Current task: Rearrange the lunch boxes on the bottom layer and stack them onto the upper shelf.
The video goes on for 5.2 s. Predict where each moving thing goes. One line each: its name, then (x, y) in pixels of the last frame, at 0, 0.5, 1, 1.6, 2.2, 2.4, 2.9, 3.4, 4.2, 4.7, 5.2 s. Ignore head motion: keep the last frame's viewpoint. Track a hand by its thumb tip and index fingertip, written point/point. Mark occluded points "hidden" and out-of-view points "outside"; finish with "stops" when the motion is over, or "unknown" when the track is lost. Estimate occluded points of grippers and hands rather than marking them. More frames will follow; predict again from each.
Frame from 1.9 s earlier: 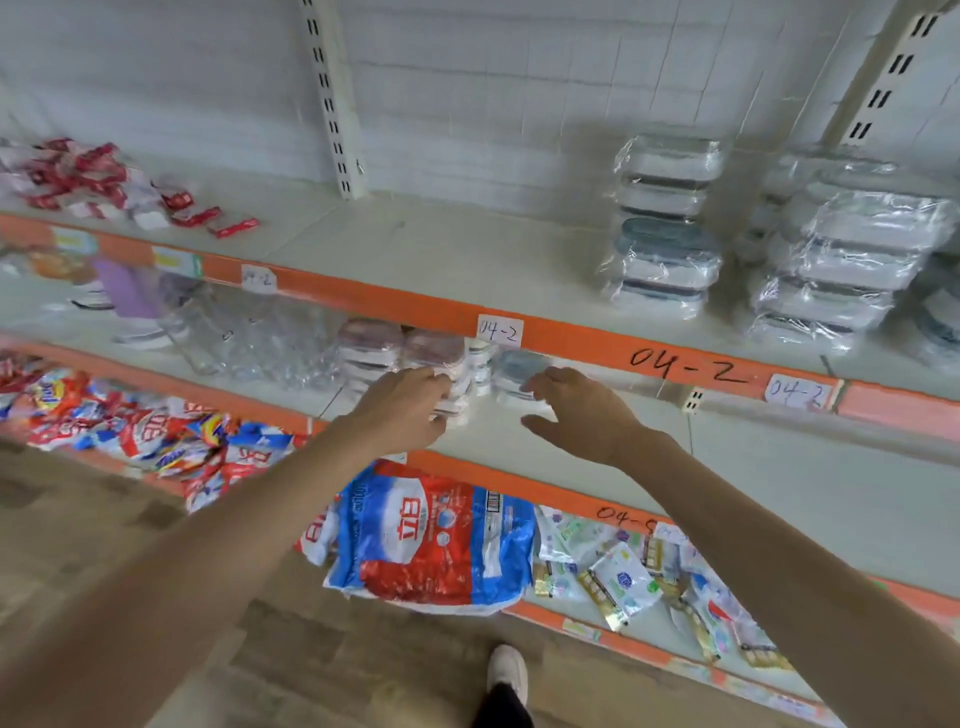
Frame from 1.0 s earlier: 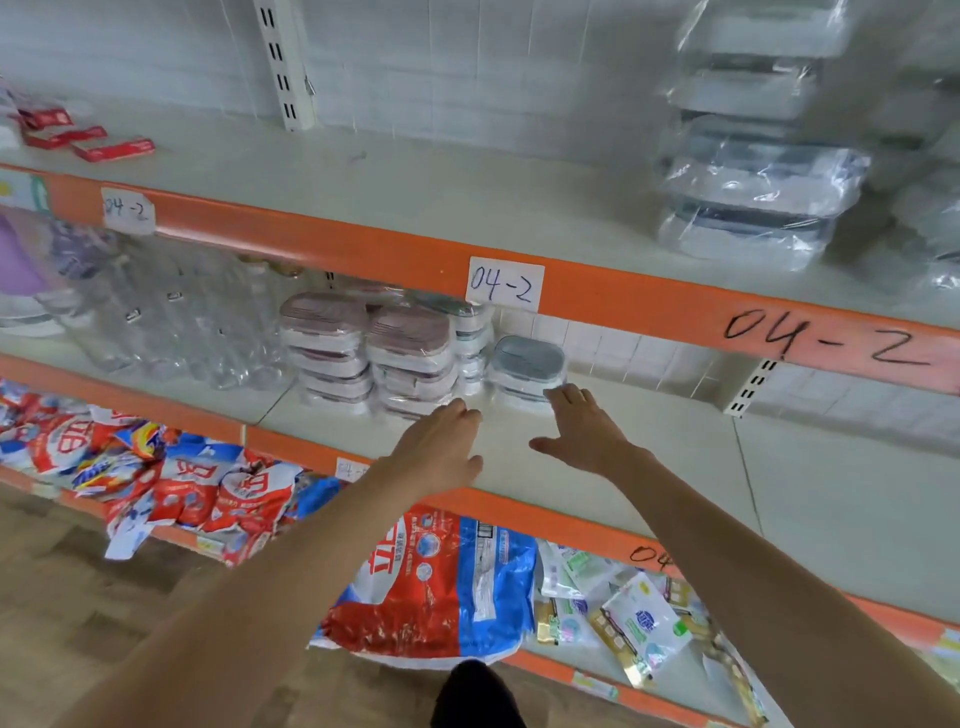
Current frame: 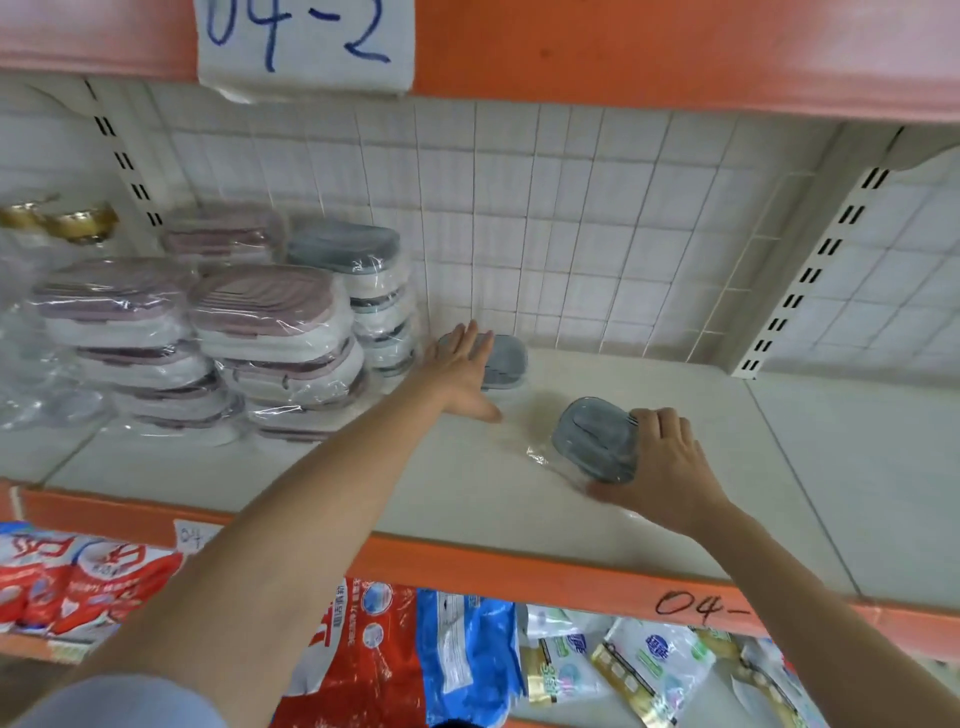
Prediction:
blue-lidded lunch box: (595, 441) (590, 442) (638, 558) hidden hidden hidden outside outside stops
blue-lidded lunch box: (494, 362) (511, 385) (532, 498) hidden hidden hidden hidden outside outside outside outside
left hand: (499, 416)/(487, 326) (501, 464)/(480, 374) (472, 584)/(489, 436) unknown
right hand: (579, 486)/(625, 415) (569, 498)/(626, 424) (611, 637)/(646, 512) unknown

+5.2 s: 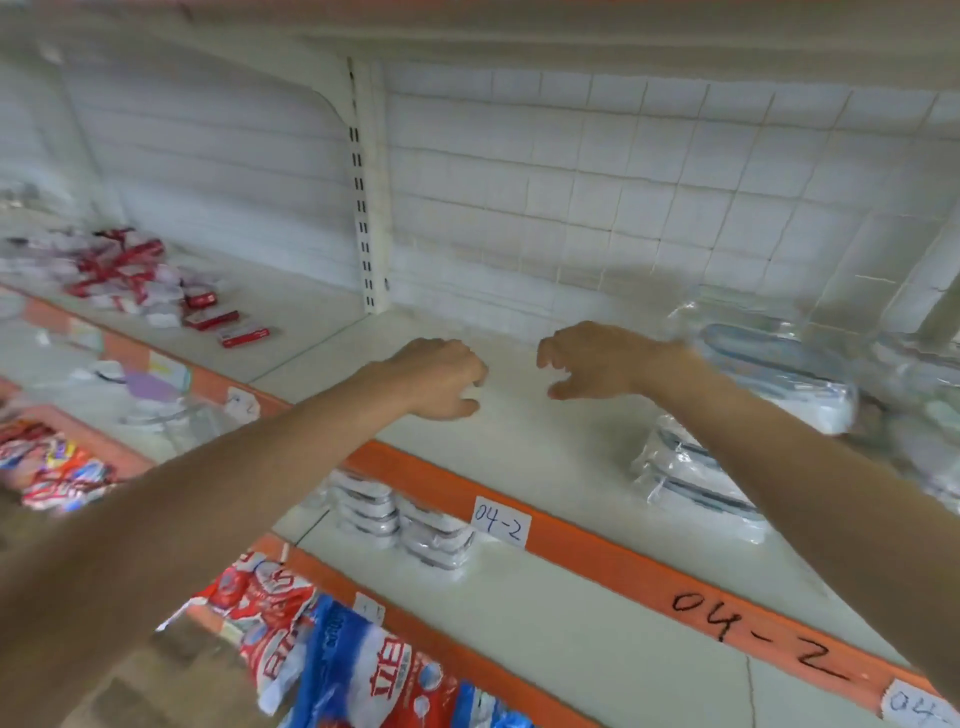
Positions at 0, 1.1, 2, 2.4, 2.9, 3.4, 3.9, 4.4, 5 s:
pink-lidded lunch box: (421, 518) (421, 518) (425, 514) (426, 512) (499, 609) (495, 602) (448, 641) (347, 590) (495, 421)
pink-lidded lunch box: (435, 519) (435, 519) (435, 519) (435, 519) (441, 520) (458, 547) (394, 634) (279, 523) (423, 407)
left hand: (481, 399)/(484, 375) (312, 629)/(319, 598) (382, 566)/(385, 539) (390, 556)/(391, 534) (437, 564)/(455, 486) (439, 589)/(462, 515) (356, 693)/(398, 580) (260, 611)/(287, 463) (428, 454)/(426, 365)
right hand: (541, 384)/(532, 354) (402, 673)/(405, 607) (427, 535)/(456, 483) (426, 537)/(455, 478) (496, 641)/(531, 579) (489, 638)/(525, 582) (440, 687)/(485, 613) (354, 655)/(393, 522) (489, 469)/(522, 395)

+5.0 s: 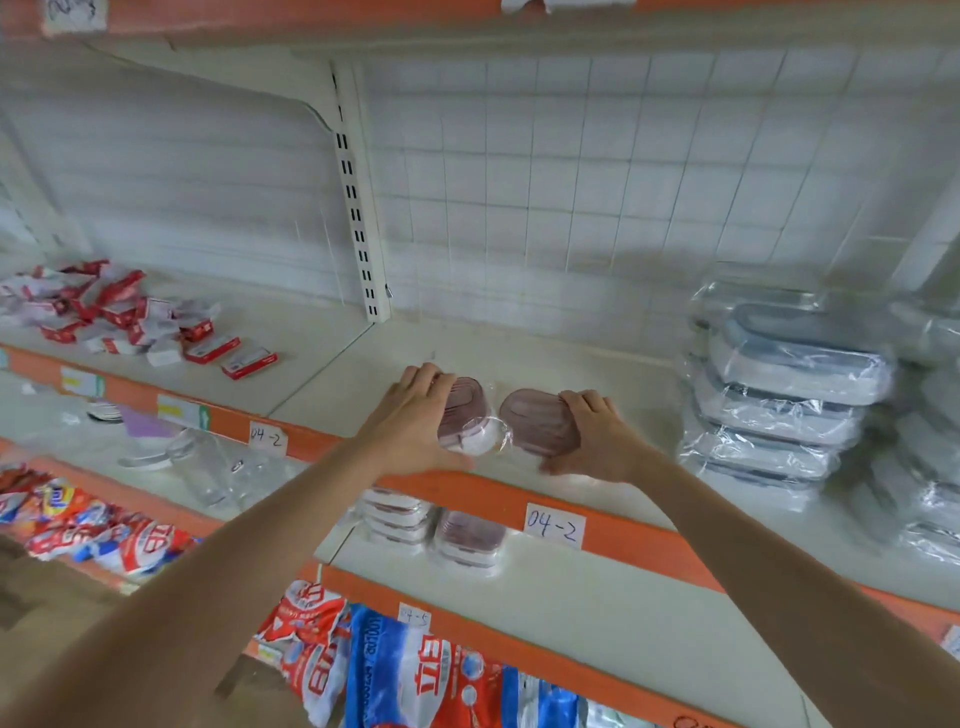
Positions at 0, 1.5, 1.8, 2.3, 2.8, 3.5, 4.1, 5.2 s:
pink-lidded lunch box: (538, 422) (529, 377) (529, 377) (539, 375) (540, 388) (573, 379) hidden (580, 382)
pink-lidded lunch box: (463, 416) (558, 358) (564, 349) (594, 352) (567, 361) (589, 346) (594, 336) (594, 336)
left hand: (478, 463)/(461, 374) (524, 386)/(553, 314) (530, 359)/(521, 312) (515, 380)/(516, 343) (514, 381)/(516, 341) (555, 361)/(542, 338) (492, 379)/(485, 363) (267, 683)/(273, 645)
right hand: (537, 469)/(556, 391) (566, 378)/(575, 338) (556, 373)/(587, 339) (593, 340)/(570, 316) (557, 374)/(537, 335) (591, 342)/(578, 320) (545, 363)/(545, 344) (390, 684)/(382, 623)

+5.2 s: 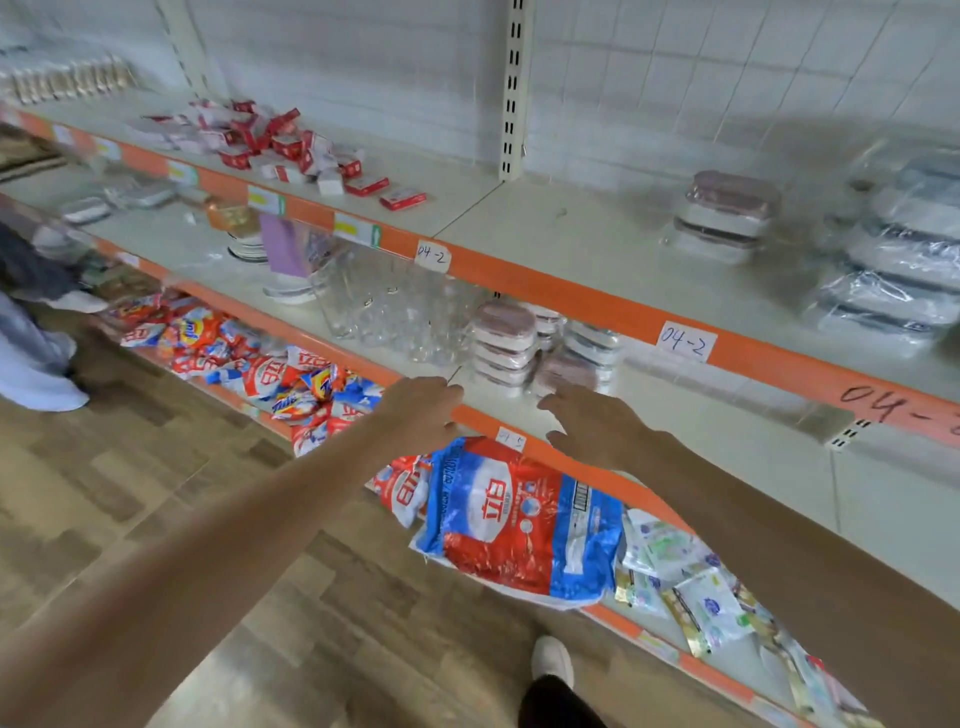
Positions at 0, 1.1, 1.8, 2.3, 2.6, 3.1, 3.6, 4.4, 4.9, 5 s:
pink-lidded lunch box: (567, 375) (560, 379) (619, 440) (609, 438) (575, 442) (561, 350) (646, 227) (742, 162) (742, 180) (742, 180)
pink-lidded lunch box: (556, 406) (556, 406) (572, 395) (567, 419) (518, 421) (491, 295) (550, 202) (640, 127) (774, 146) (778, 144)
left hand: (457, 411)/(454, 394) (519, 407)/(521, 388) (563, 423)/(572, 369) (559, 438)/(565, 391) (512, 448)/(518, 390) (482, 343)/(482, 256) (551, 240)/(550, 161) (642, 158)/(637, 106) (775, 163)/(790, 111) (780, 162)/(794, 112)
right hand: (547, 426)/(536, 393) (555, 395)/(576, 359) (609, 461)/(641, 430) (603, 460)/(629, 426) (571, 470)/(593, 416) (564, 385)/(581, 314) (645, 271)/(672, 191) (731, 197)/(759, 164) (845, 141)/(864, 81) (851, 140)/(872, 80)

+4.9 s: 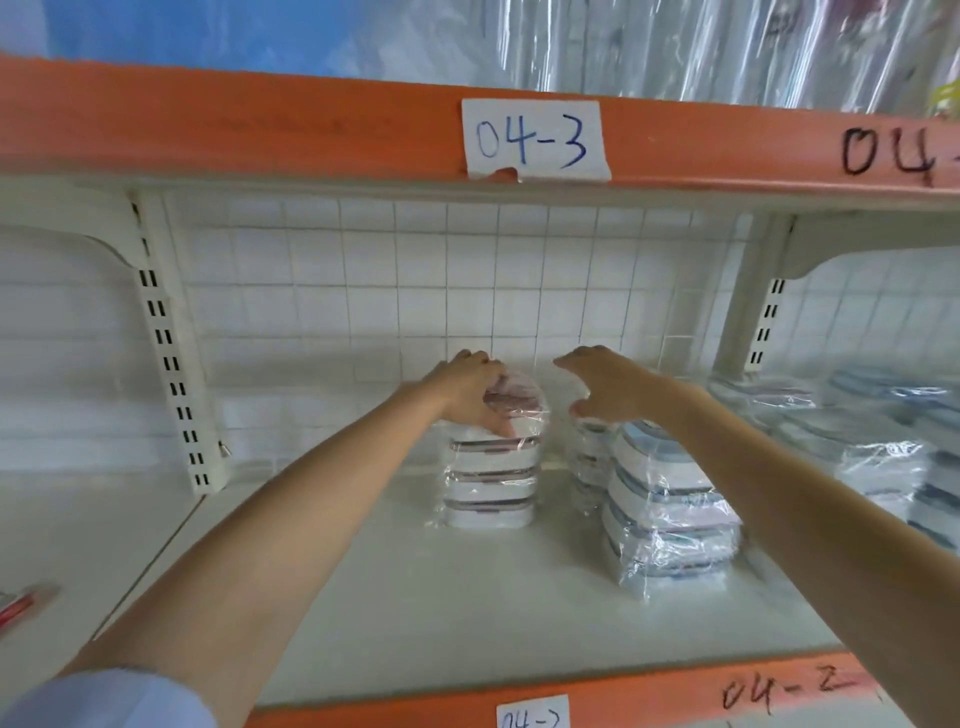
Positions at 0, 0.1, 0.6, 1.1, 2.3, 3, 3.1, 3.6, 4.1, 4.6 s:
pink-lidded lunch box: (507, 408) (509, 405) (486, 405) (489, 405) (499, 405) stops
left hand: (518, 431)/(504, 373) (521, 428)/(507, 372) (470, 448)/(443, 376) (470, 446)/(443, 405) (363, 680)/(362, 626) outside outside outside outside outside/(259, 702)
right hand: (566, 402)/(552, 348) (570, 401)/(557, 347) (502, 427)/(488, 379) (502, 427)/(489, 378) (472, 628)/(445, 575) outside outside outside outside/(264, 663) outside/(365, 697)

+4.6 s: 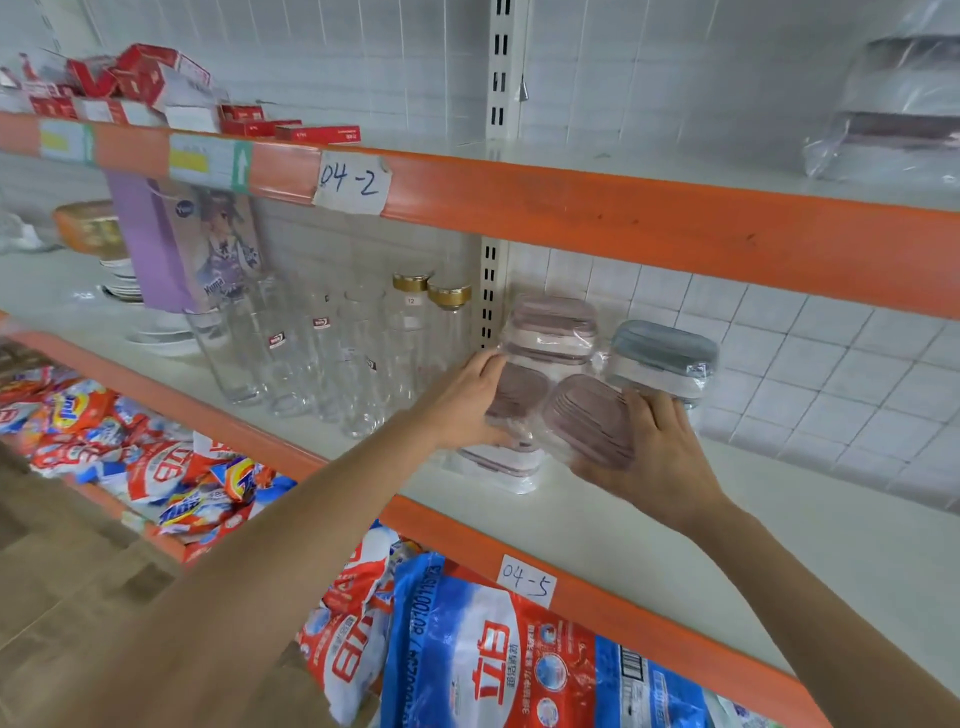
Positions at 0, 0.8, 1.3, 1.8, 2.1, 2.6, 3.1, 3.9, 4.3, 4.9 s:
pink-lidded lunch box: (588, 422) (598, 578) (697, 529) hidden outside outside outside outside stops
pink-lidded lunch box: (511, 398) (488, 475) (391, 352) outside outside (751, 105) (779, 5) outside outside outside
left hand: (525, 442)/(508, 349) (489, 548)/(497, 408) (365, 529)/(415, 253) (687, 42)/outside outside (860, 118)/(726, 93) (817, 21)/(705, 8) outside/(921, 98) outside (783, 101)/(730, 99)
right hand: (570, 464)/(619, 385) (592, 666)/(621, 537) (648, 700)/(672, 365) outside outside outside outside outside outside outside/(898, 20)

